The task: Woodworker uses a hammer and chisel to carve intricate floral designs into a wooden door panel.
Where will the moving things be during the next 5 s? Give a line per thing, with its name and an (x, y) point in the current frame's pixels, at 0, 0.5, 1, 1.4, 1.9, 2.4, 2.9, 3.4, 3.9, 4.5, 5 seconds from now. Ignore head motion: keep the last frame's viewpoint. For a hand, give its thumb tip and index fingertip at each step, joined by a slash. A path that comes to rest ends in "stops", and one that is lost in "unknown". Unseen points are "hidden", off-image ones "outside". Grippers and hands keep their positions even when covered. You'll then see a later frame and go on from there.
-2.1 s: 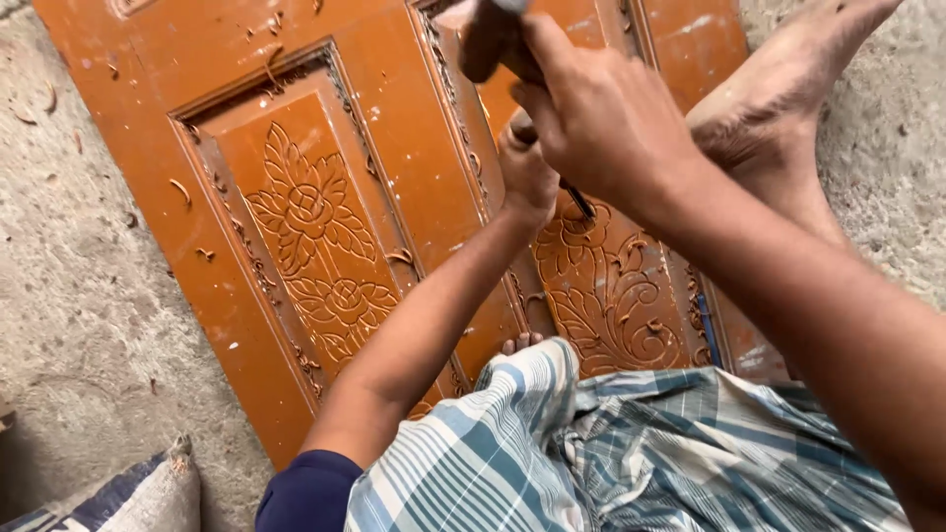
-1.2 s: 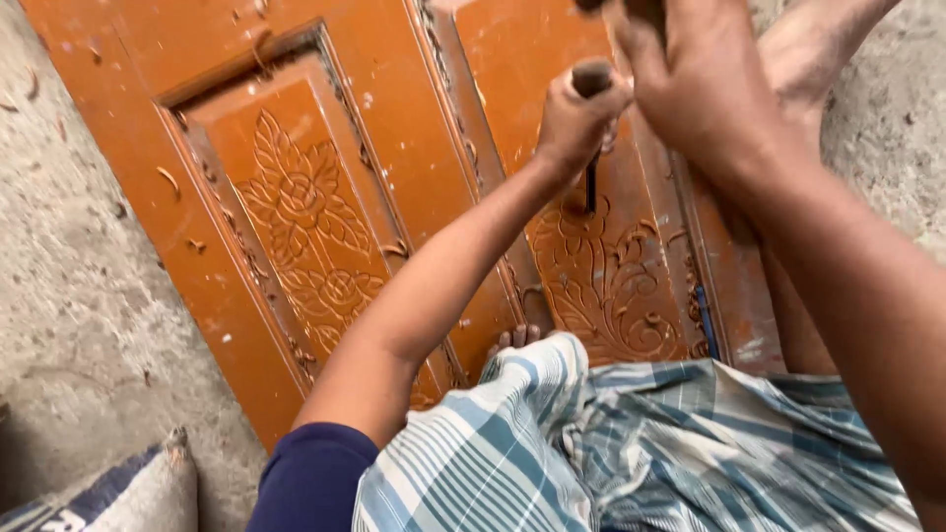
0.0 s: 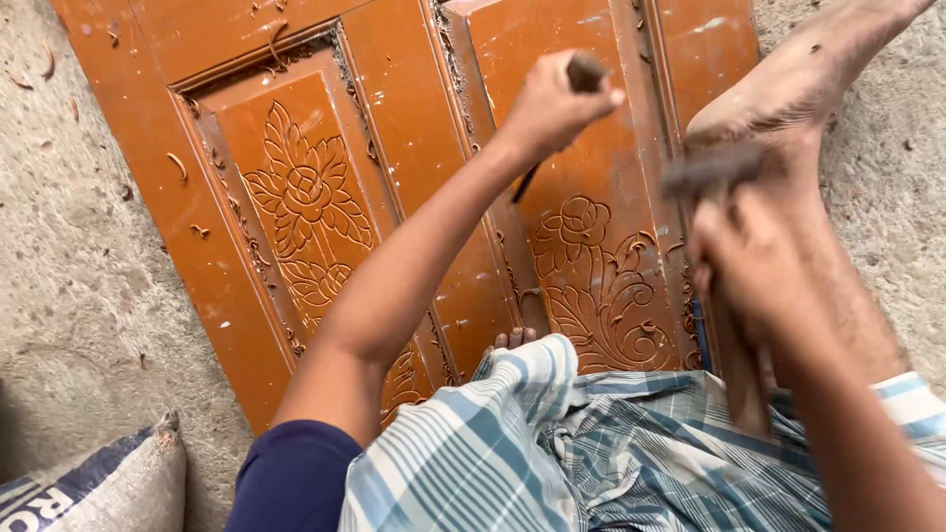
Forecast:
wooden-handled hammer: (735, 281) (664, 379) (667, 385) (669, 384) (727, 317) (646, 36) (597, 43) (529, 15) (574, 123) (578, 138) (562, 133)
carving chisel: (554, 130) (514, 154) (573, 136) (573, 139) (601, 134) (576, 129) (564, 130) (544, 135) (517, 151) (511, 169) (511, 176)
left hand: (619, 100)/(597, 97) (572, 140)/(557, 138) (614, 90)/(598, 108) (616, 99)/(604, 109) (667, 99)/(643, 107) (620, 82)/(606, 80) (589, 77)/(584, 74) (557, 77)/(551, 90) (512, 91)/(518, 90) (508, 113)/(512, 105) (509, 125)/(517, 121)
right hand: (701, 216)/(703, 220) (630, 318)/(645, 329) (636, 320)/(653, 333) (637, 321)/(650, 332) (695, 270)/(693, 255) (627, 46)/(620, 2) (585, 33)/(601, 6) (523, 54)/(535, 17) (523, 107)/(530, 77) (487, 135)/(496, 97) (495, 142)/(492, 95)

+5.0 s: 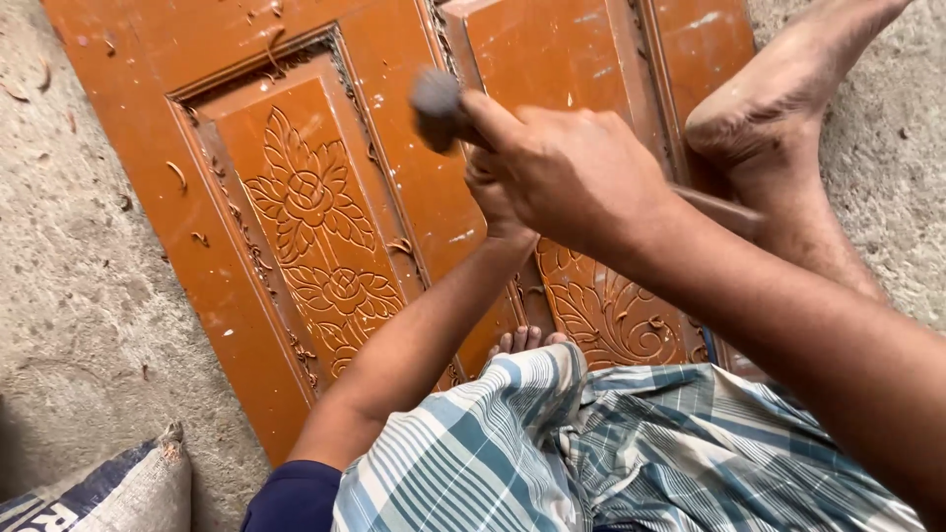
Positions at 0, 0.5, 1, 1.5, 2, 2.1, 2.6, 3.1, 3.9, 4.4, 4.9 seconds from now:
wooden-handled hammer: (562, 155) (574, 145) (590, 163) (561, 109) (562, 97) (585, 142) (598, 118) (710, 349) (709, 372) (693, 368) (715, 369)
carving chisel: (513, 192) (516, 180) (521, 178) (535, 169) (549, 158) (553, 171) (561, 164) (558, 156) (605, 152) (598, 150) (593, 154)
left hand: (510, 143)/(518, 140) (522, 134)/(515, 126) (535, 136)/(527, 127) (542, 124)/(550, 121) (563, 112)/(566, 116) (563, 130)/(567, 125) (569, 132)/(575, 134) (583, 99)/(569, 114) (661, 111)/(644, 118) (642, 99)/(627, 110) (637, 99)/(621, 112)
right hand: (498, 165)/(494, 120) (506, 148)/(508, 106) (533, 153)/(531, 117) (534, 125)/(540, 90) (536, 117)/(541, 71) (550, 119)/(555, 75) (569, 126)/(579, 90) (685, 285)/(683, 293) (680, 294)/(690, 281) (664, 326)/(705, 338) (676, 317)/(695, 323)

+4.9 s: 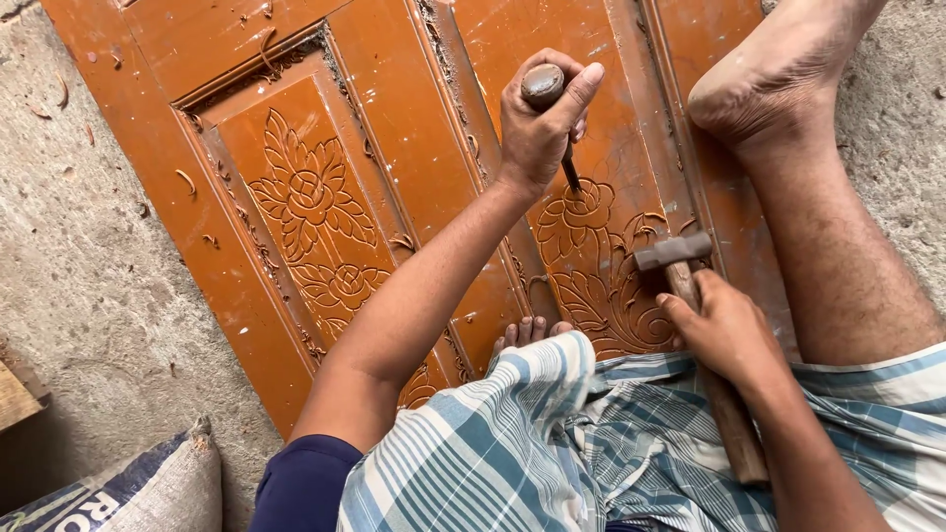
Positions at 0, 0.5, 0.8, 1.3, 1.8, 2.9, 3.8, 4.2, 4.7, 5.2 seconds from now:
wooden-handled hammer: (707, 347) (700, 110) (656, 90) (671, 140) (717, 142) (733, 147) (681, 113) (698, 108) (683, 145) (689, 374)
carving chisel: (557, 133) (576, 138) (571, 140) (580, 140) (585, 136) (596, 135) (581, 138) (578, 128) (539, 134) (528, 164)
left hand: (595, 72)/(582, 88) (633, 92)/(614, 100) (623, 91)/(610, 97) (640, 100)/(621, 99) (650, 102)/(632, 100) (667, 107)/(646, 100) (646, 90)/(626, 94) (640, 78)/(617, 86) (550, 59)/(542, 81) (563, 154)/(555, 138)
right hand: (663, 296)/(686, 301) (671, 114)/(686, 41) (620, 110)/(635, 64) (638, 54)/(650, 29) (675, 70)/(683, 58) (679, 87)/(694, 53) (651, 69)/(676, 13) (644, 50)/(660, 19) (650, 81)/(668, 33) (655, 309)/(665, 309)

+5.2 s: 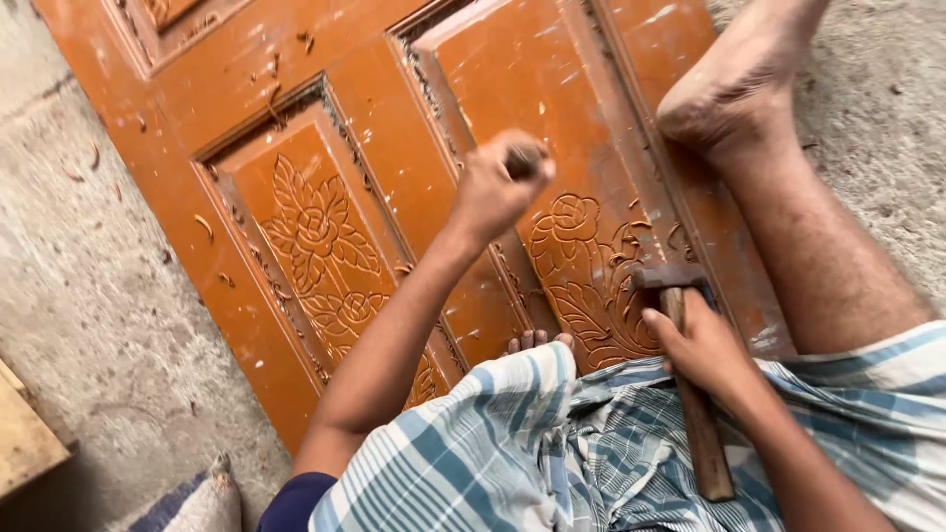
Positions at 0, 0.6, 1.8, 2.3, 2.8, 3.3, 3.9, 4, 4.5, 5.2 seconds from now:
wooden-handled hammer: (690, 372) (699, 384) outside (692, 403) (693, 394) (727, 353) (703, 366) (701, 365) (701, 368) (669, 195)
carving chisel: (517, 177) (497, 288) (460, 300) (535, 255) (544, 222) (561, 220) (552, 234) (555, 232) (565, 227) (568, 224)
left hand: (548, 166)/(541, 152) (554, 309)/(591, 250) (491, 309)/(434, 241) (567, 217)/(557, 224) (567, 171)/(557, 184) (602, 178)/(587, 189) (580, 194)/(577, 194) (586, 195)/(581, 196) (604, 192)/(595, 194) (611, 184)/(597, 195)
right hand: (651, 309)/(662, 310) (656, 319)/(689, 319) outside (664, 384)/(705, 373) (663, 365)/(699, 353) (689, 332)/(700, 321) (659, 335)/(677, 327) (660, 335)/(678, 326) (659, 334)/(678, 322) (640, 186)/(648, 138)

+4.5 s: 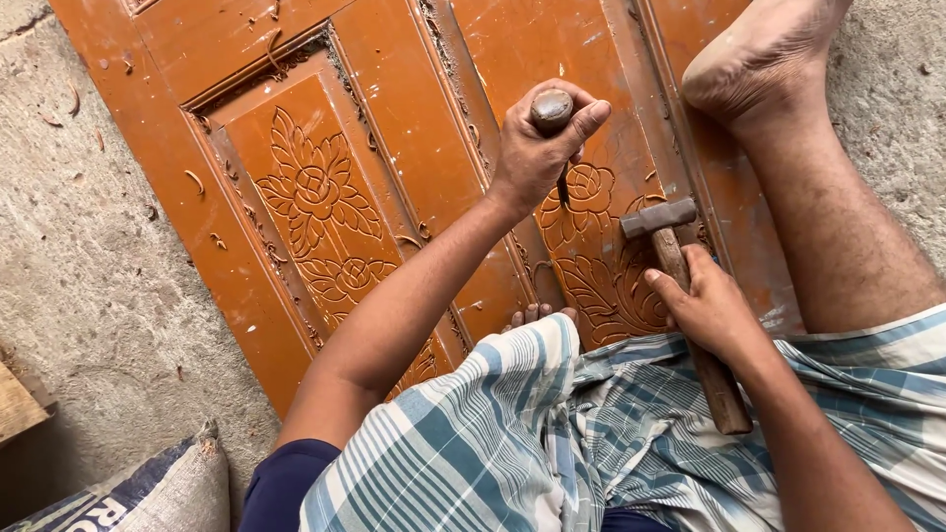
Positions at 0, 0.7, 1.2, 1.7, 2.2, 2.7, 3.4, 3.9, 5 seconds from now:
wooden-handled hammer: (690, 310) (671, 100) (660, 104) (672, 123) (677, 110) (689, 134) (691, 179) (752, 140) (691, 184)
carving chisel: (557, 152) (560, 153) (559, 156) (563, 157) (569, 160) (576, 164) (580, 172) (585, 170) (577, 182)
left hand: (600, 111)/(590, 117) (608, 108)/(592, 121) (611, 105)/(588, 119) (613, 107)/(593, 112) (625, 112)/(603, 115) (634, 126)/(615, 126) (654, 145)/(630, 142) (656, 149)/(635, 146) (652, 160)/(629, 154)
right hand: (649, 275)/(669, 266) (640, 92)/(651, 36) (617, 102)/(623, 38) (644, 53)/(657, 14) (627, 94)/(636, 46) (680, 66)/(701, 29) (709, 71)/(747, 8) (708, 91)/(741, 45) (677, 142)/(720, 89)

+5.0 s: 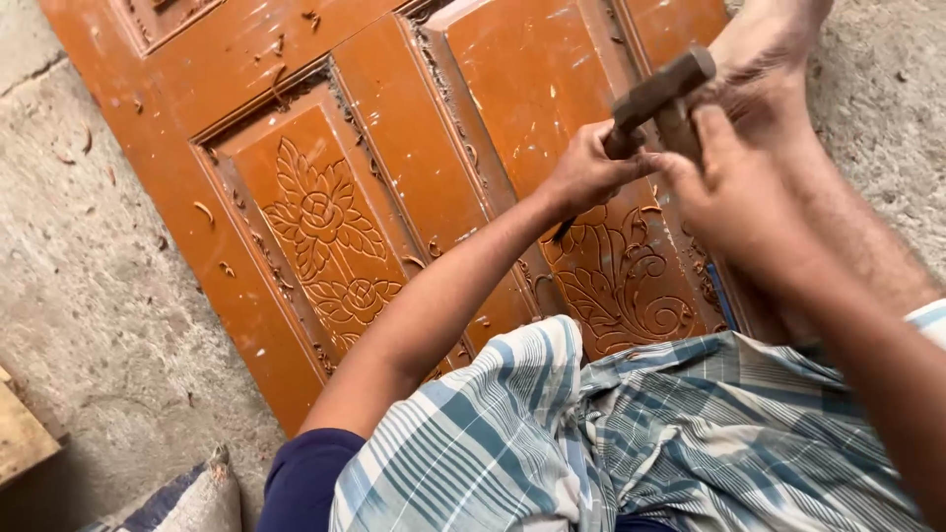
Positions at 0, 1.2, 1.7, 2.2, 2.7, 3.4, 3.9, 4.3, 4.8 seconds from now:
wooden-handled hammer: (702, 185) (671, 179) (696, 146) (639, 157) (624, 134) (601, 168) (596, 177) (723, 257) (733, 346)
carving chisel: (588, 188) (576, 188) (572, 192) (559, 191) (551, 199) (536, 202) (538, 205) (534, 198) (576, 215)
left hand: (662, 164)/(638, 159) (637, 150)/(613, 153) (626, 152)/(602, 164) (596, 144)/(583, 152) (576, 148)/(565, 156) (546, 150)/(541, 152) (541, 159)/(536, 160) (527, 135)/(520, 141) (584, 162)/(579, 166)
right hand: (687, 144)/(725, 92) (655, 131)/(687, 77) (648, 110)/(657, 79) (617, 142)/(634, 109) (595, 130)/(614, 57) (563, 153)/(574, 108) (560, 172)/(569, 140) (674, 224)/(672, 203) (658, 249)/(672, 235)

